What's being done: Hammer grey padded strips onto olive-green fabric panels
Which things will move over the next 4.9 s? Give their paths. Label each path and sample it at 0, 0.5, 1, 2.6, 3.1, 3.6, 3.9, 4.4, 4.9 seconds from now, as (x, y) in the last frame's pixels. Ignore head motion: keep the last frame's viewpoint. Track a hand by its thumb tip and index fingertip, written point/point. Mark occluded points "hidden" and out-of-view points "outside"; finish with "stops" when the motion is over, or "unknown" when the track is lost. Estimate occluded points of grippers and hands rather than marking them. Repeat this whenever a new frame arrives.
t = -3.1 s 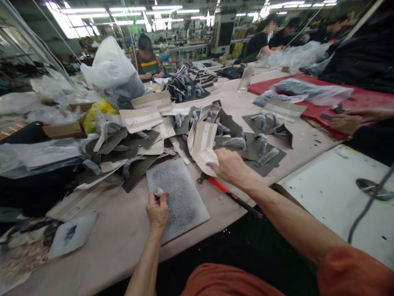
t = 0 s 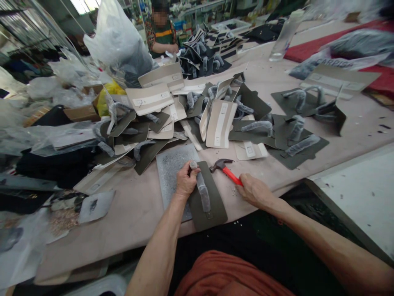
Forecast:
small white-topped punch tool: (192, 167) (188, 167) (183, 167) (192, 170) (178, 164) (161, 157) (150, 152) (180, 165) (185, 169)
olive-green panel with wrapped grey handle: (205, 196) (205, 196) (205, 196) (205, 196) (201, 200) (197, 204) (212, 199) (208, 202) (206, 201)

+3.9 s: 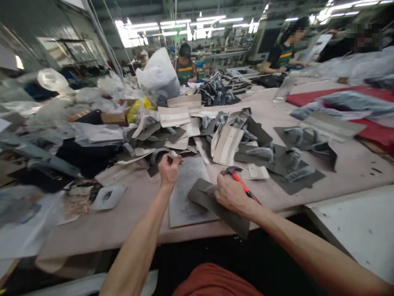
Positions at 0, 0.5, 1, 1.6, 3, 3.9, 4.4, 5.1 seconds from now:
red and black claw hammer: (245, 188) (245, 188) (245, 188) (245, 188) (234, 177) (241, 185) (245, 189) (245, 189)
small white-topped punch tool: (173, 155) (194, 171) (196, 176) (199, 176) (203, 181) hidden hidden hidden
left hand: (180, 155)/(177, 157) (200, 173)/(198, 172) (201, 177)/(200, 176) (204, 178)/(203, 178) (206, 184)/(208, 182) unknown
right hand: (218, 188)/(218, 186) (211, 188)/(211, 183) (201, 198)/(205, 191) (203, 196)/(204, 190) (239, 179)/(241, 186) unknown

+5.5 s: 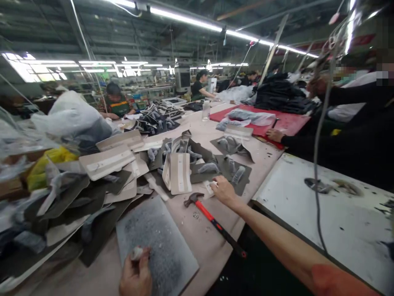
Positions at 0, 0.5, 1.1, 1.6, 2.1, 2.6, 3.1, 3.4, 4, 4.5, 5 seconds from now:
red and black claw hammer: (213, 221) (213, 221) (213, 221) (213, 221) (213, 221) (213, 221) (209, 215) (211, 223) (194, 218) (203, 214) (214, 219)
small white-topped punch tool: (137, 254) (136, 253) (138, 252) (145, 235) (160, 224) (161, 226) (162, 223) (166, 228) stops
olive-green panel with wrapped grey handle: (180, 173) (181, 169) (181, 208) (185, 269) (187, 264) (186, 262) (185, 262) (185, 262) (185, 262) (185, 262) (187, 266)
left hand: (145, 251)/(141, 250) (145, 248)/(141, 247) (146, 249)/(144, 251) (152, 234)/(150, 230) (166, 224)/(163, 222) (166, 225)/(164, 223) (167, 225)/(168, 222) (169, 230)/(170, 225) (170, 232)/(172, 229) (170, 232)/(172, 227) (171, 227)/(169, 226)
right hand: (211, 184)/(211, 181) (172, 176)/(186, 166) (189, 203)/(183, 186) (190, 253)/(180, 239) (190, 249)/(180, 236) (190, 250)/(181, 236) (208, 221)/(208, 211) (211, 228)/(213, 226) (195, 221)/(203, 224) (204, 220)/(211, 226) (182, 262)/(174, 261)

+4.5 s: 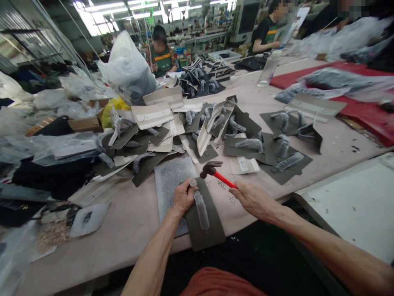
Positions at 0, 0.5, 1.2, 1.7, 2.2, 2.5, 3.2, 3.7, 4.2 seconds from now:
red and black claw hammer: (230, 184) (240, 193) (240, 193) (240, 193) (240, 193) (240, 193) (237, 182) (233, 167) (240, 173)
small white-topped punch tool: (192, 183) (191, 183) (179, 178) (186, 179) (191, 179) (192, 180) (193, 179) (196, 182) (196, 182)
left hand: (195, 188)/(197, 185) (197, 184)/(194, 183) (186, 179)/(183, 177) (191, 181)/(190, 179) (195, 181)/(194, 180) (197, 183)/(197, 181) (197, 182)/(197, 183) (199, 185)/(200, 184) (199, 186)/(200, 182)
right hand: (231, 190)/(236, 197) (201, 212)/(195, 208) (199, 196)/(201, 191) (197, 196)/(198, 190) (198, 203)/(199, 191) (209, 195)/(209, 187) unknown

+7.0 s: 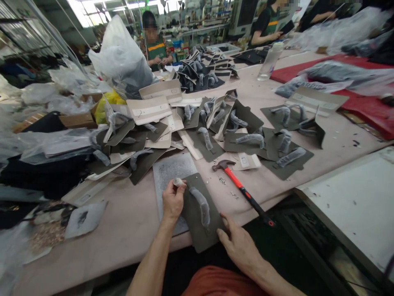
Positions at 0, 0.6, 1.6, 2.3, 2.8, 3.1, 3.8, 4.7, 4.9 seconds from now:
red and black claw hammer: (241, 187) (241, 187) (241, 187) (237, 163) (230, 170) (234, 167) (228, 181) (241, 192) (241, 192)
small white-topped punch tool: (179, 183) (182, 178) (187, 179) (189, 182) (188, 182) (188, 183) (189, 182) (159, 171) (156, 174)
olive-green panel with wrapped grey handle: (201, 211) (198, 213) (200, 213) (200, 215) (200, 215) (200, 215) (200, 215) (202, 214) (204, 202)
left hand: (184, 184)/(184, 183) (186, 179)/(186, 177) (191, 182)/(191, 181) (192, 186)/(194, 184) (193, 187)/(194, 184) (193, 187)/(194, 183) (193, 186)/(194, 184) (170, 170)/(165, 170) (166, 173)/(159, 170)
right hand: (222, 230)/(220, 216) (190, 211)/(193, 199) (204, 205)/(205, 193) (232, 175)/(235, 184) (230, 174)/(232, 181) (231, 180)/(234, 186) (230, 188)/(235, 197) (203, 199)/(201, 198) (205, 190)/(205, 183)

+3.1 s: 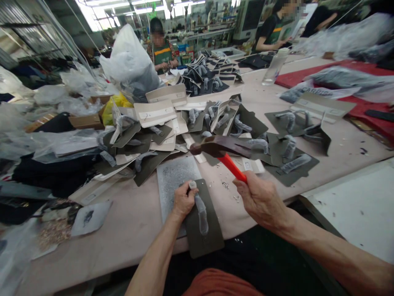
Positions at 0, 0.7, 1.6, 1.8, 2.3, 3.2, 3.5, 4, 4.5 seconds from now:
red and black claw hammer: (238, 173) (232, 186) (245, 197) (245, 197) (245, 197) (241, 192) (243, 197) (266, 145) (236, 186)
small white-topped punch tool: (192, 186) (193, 185) (165, 173) (162, 176) (190, 177) (194, 179) (196, 180) stops
olive-green panel with wrapped grey handle: (203, 218) (203, 218) (205, 217) (207, 206) (207, 214) stops
left hand: (196, 190)/(198, 186) (197, 189)/(197, 187) (176, 173)/(170, 173) (172, 176)/(165, 173) (195, 179)/(192, 174) (199, 181)/(198, 179) (202, 184)/(202, 181) stops
right hand: (235, 185)/(238, 191) (234, 193)/(239, 202) (206, 203)/(205, 202) (208, 194)/(209, 187) (200, 201)/(200, 192) (240, 194)/(241, 193) (235, 185)/(235, 193) (253, 162)/(247, 171) (236, 185)/(238, 195)

